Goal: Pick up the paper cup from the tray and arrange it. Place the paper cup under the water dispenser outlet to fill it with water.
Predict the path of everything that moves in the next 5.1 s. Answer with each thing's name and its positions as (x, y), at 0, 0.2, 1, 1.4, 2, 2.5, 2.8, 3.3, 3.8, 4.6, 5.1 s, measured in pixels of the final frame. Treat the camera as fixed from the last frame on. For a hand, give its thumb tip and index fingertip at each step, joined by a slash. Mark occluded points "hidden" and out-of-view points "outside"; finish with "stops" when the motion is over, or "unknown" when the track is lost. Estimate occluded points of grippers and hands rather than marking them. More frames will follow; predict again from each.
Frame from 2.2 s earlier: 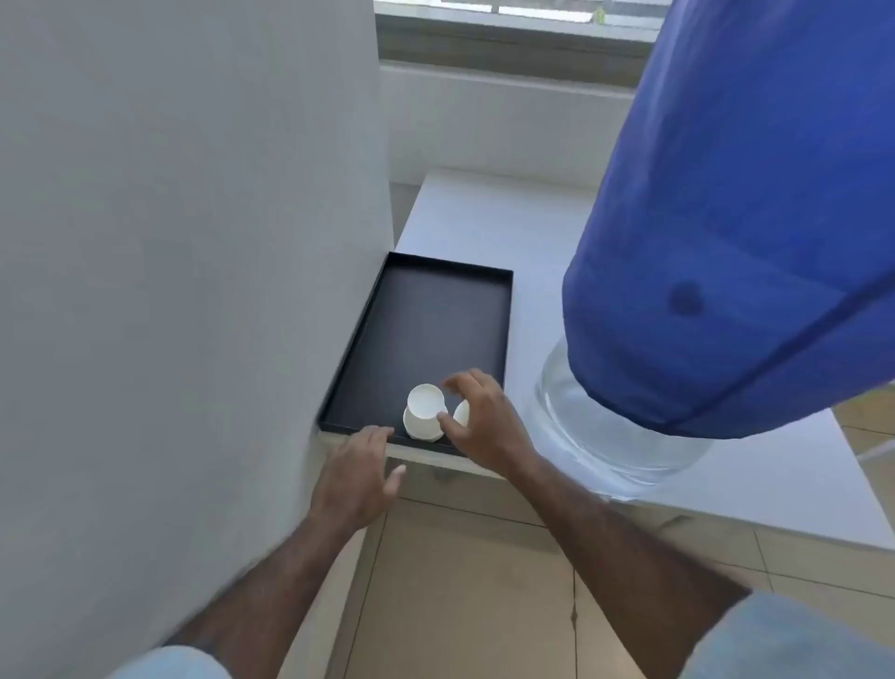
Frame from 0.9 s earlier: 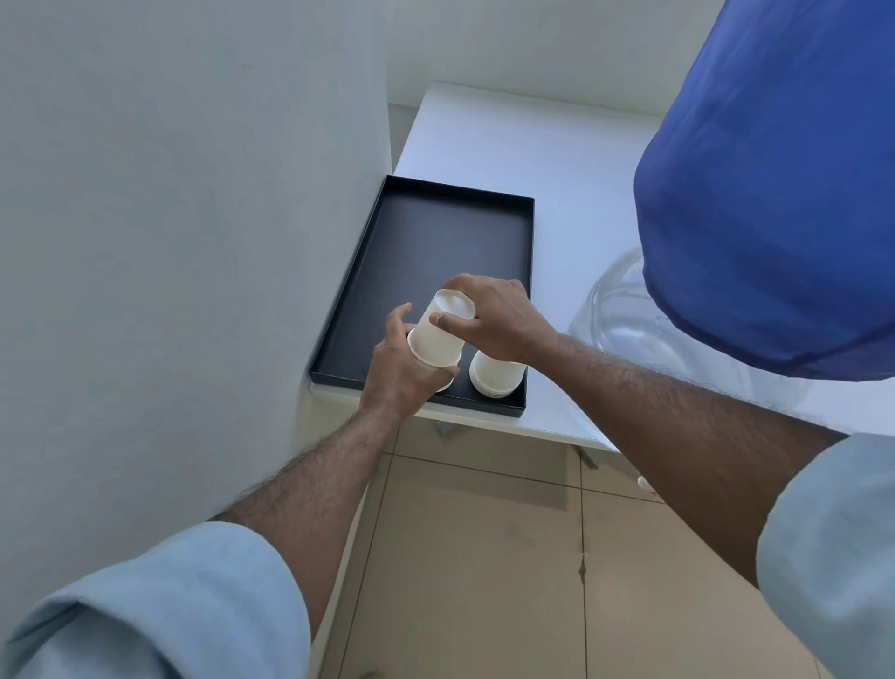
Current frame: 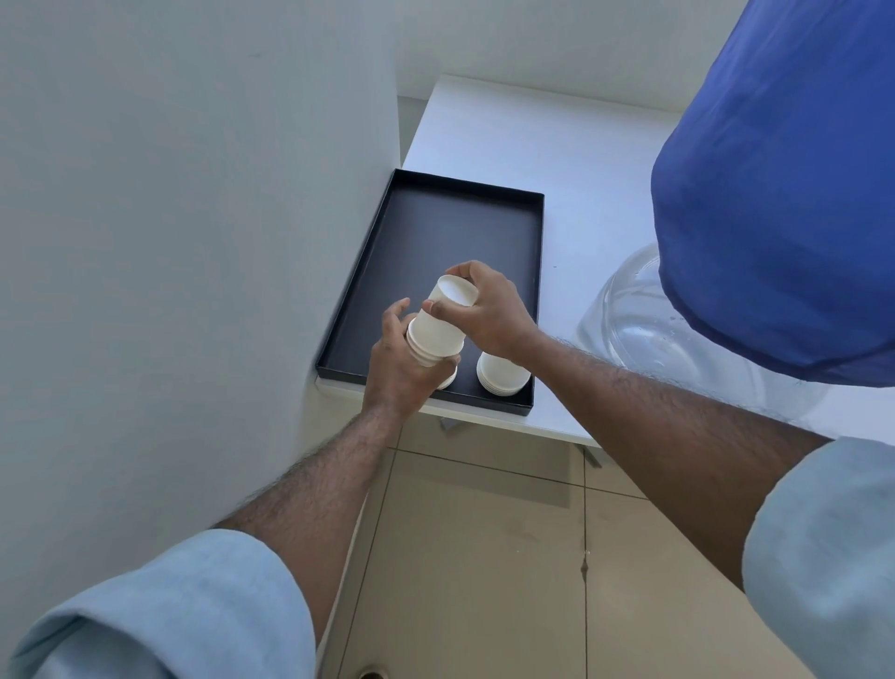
white paper cup: (445, 314) (443, 317) (493, 295) (578, 499) (635, 556) (646, 517) (650, 500) (656, 498) (651, 497) (642, 497) (632, 497)
left hand: (460, 353)/(406, 300) (458, 357)/(410, 303) (472, 381)/(433, 348) (460, 414)/(376, 346) (627, 530)/(636, 541) (690, 534)/(674, 464) (704, 490)/(698, 478) (689, 517)/(696, 495) (689, 470)/(682, 489) (690, 473)/(695, 475) (693, 471)/(696, 472)
right hand: (425, 299)/(444, 278) (424, 305)/(439, 281) (471, 284)/(518, 260) (582, 513)/(594, 498) (620, 579)/(620, 544) (618, 533)/(638, 498) (618, 514)/(641, 479) (626, 511)/(645, 472) (620, 514)/(646, 474) (618, 517)/(644, 478) (608, 516)/(635, 480)

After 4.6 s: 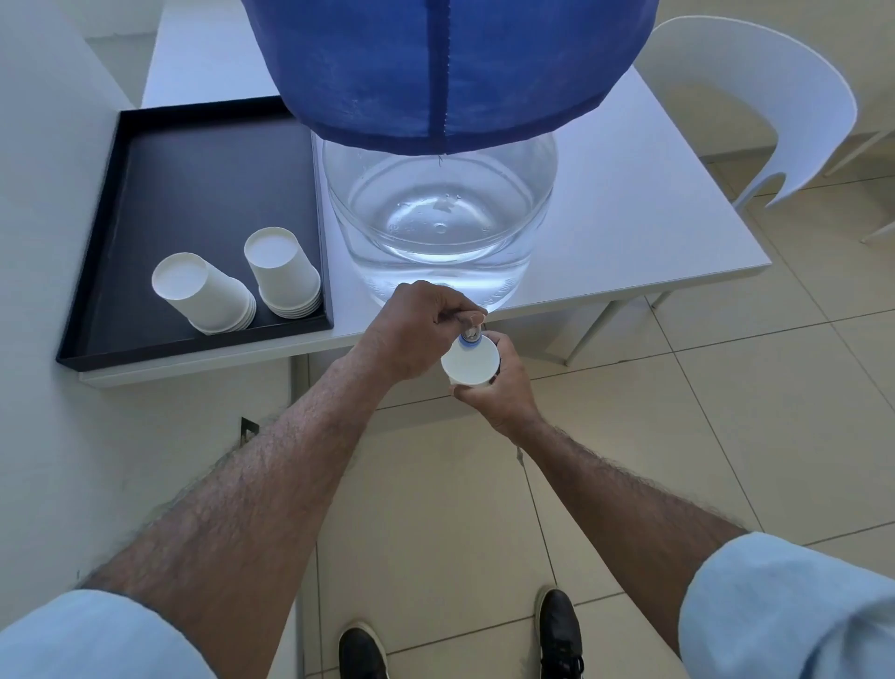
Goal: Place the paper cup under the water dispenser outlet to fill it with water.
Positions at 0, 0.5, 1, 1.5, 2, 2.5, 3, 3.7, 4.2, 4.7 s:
left hand: (472, 315)/(483, 315) (475, 312)/(484, 313) (475, 314)/(483, 311) (476, 314)/(483, 313) (477, 314)/(484, 313) (475, 315)/(485, 312) (477, 314)/(484, 313) (478, 314)/(483, 313) (476, 319)/(484, 317) (475, 340)/(484, 330)

